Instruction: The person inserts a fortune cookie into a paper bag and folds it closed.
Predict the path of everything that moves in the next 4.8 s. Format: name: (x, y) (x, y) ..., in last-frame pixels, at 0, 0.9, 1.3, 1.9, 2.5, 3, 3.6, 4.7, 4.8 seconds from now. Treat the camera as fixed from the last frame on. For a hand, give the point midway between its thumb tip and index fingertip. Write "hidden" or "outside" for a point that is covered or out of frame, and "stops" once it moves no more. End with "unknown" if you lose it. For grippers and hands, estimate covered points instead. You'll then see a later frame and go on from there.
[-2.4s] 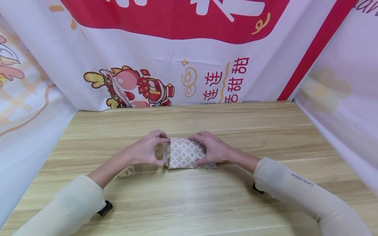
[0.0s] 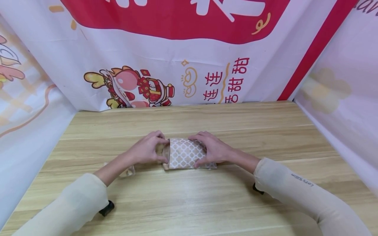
cookie in clear wrapper: (125, 172) (125, 172) (125, 172) (125, 172) (125, 172) (119, 173) (127, 170) (147, 153) (147, 153)
left hand: (166, 152) (167, 151) (167, 150) (148, 148) (131, 160) (133, 160) (133, 154) (144, 147) (145, 150)

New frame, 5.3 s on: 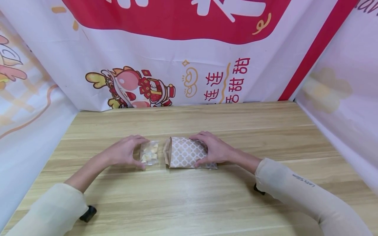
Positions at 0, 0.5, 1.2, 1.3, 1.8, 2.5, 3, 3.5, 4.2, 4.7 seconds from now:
cookie in clear wrapper: (151, 153) (150, 153) (151, 152) (151, 151) (155, 148) (160, 151) (163, 154) stops
left hand: (146, 154) (146, 154) (146, 153) (146, 152) (149, 149) (155, 153) (158, 153) (162, 152) stops

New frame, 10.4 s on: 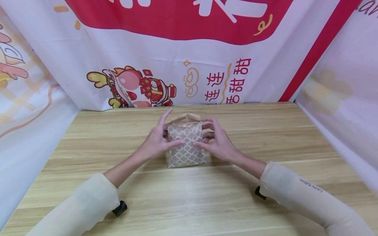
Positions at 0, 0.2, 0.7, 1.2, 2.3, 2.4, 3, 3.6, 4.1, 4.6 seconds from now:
left hand: (176, 125) (177, 124) (178, 132) (175, 135) (181, 130) (181, 128) (180, 127) (179, 125) (176, 126) (174, 130)
right hand: (195, 133) (194, 131) (196, 131) (194, 135) (191, 128) (191, 126) (191, 123) (193, 122) (194, 123) (195, 128)

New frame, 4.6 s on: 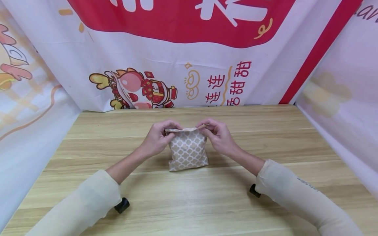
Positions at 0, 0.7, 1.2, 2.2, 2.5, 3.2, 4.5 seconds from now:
left hand: (175, 131) (178, 134) (178, 136) (180, 133) (180, 133) (195, 131) (178, 133)
right hand: (196, 129) (197, 131) (197, 134) (197, 132) (198, 132) (199, 132) (204, 132)

